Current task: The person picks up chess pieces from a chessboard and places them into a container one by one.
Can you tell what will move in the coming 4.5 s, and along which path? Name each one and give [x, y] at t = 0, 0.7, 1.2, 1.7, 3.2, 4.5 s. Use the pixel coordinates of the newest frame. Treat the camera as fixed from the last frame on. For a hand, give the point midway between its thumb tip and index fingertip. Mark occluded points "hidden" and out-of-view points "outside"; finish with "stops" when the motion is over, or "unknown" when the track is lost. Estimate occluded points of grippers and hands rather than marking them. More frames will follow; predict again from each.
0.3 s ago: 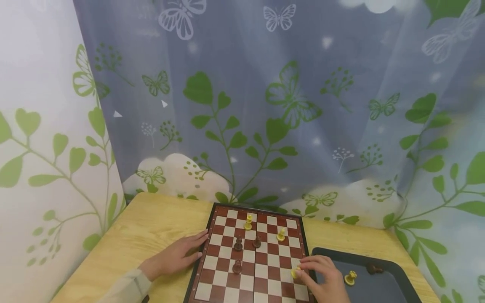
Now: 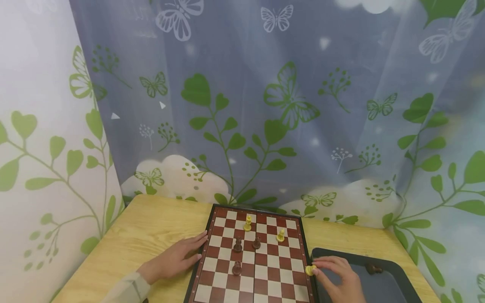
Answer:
gold chess pawn: [310, 270] [345, 270] [361, 274] [364, 277] [365, 286] [367, 285]
right hand: [309, 262] [343, 260] [358, 266] [361, 269] [359, 272] [292, 239]

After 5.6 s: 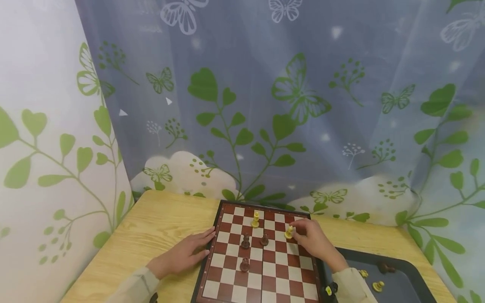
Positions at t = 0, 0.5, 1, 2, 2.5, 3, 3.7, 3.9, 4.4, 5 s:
gold chess bishop: [289, 232] [289, 234] [289, 228] [302, 247] [322, 265] [338, 279] [358, 285] [363, 287] stops
right hand: [288, 225] [286, 227] [288, 223] [300, 238] [319, 252] [335, 266] [354, 272] [358, 274] stops

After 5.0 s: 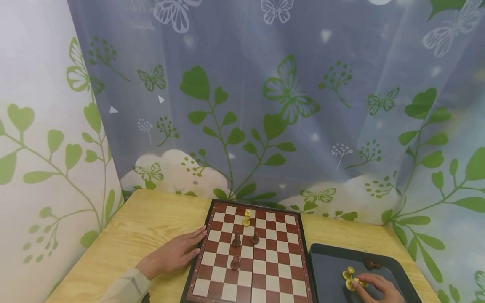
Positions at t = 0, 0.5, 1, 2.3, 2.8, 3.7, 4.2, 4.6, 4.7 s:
right hand: [348, 270] [345, 271] [346, 274] [330, 270] [276, 263] [235, 255] stops

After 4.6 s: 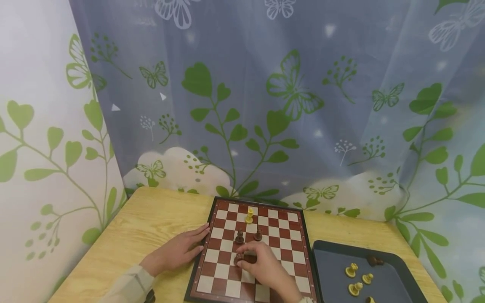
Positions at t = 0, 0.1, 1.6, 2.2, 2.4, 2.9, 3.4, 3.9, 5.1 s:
tall dark brown chess piece: [239, 259] [239, 259] [275, 267] [294, 272] [301, 273] [314, 267] [325, 264] [332, 265] [374, 270]
right hand: [237, 252] [237, 253] [272, 258] [293, 261] [298, 261] [310, 258] [321, 256] [328, 257] [369, 262]

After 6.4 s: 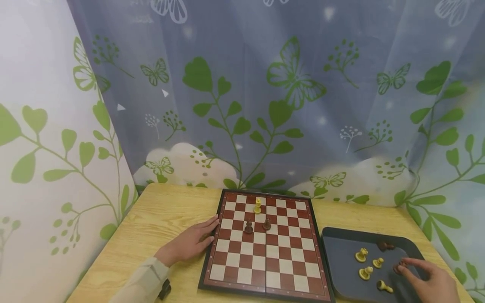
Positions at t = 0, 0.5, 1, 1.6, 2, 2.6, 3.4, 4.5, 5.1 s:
tall dark brown chess piece: [399, 268] [400, 269] [401, 272] [403, 276] stops

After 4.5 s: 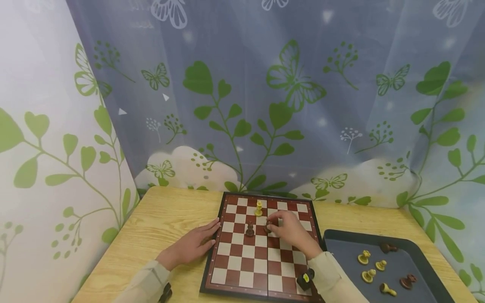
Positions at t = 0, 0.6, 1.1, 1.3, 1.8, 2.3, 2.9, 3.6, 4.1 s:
dark brown chess pawn: [268, 227] [266, 222] [266, 221] [267, 219] [274, 217] [284, 220] [304, 228] [327, 241] [340, 253]
right hand: [266, 220] [265, 216] [265, 213] [266, 212] [272, 211] [282, 213] [300, 219] [324, 232] [335, 244]

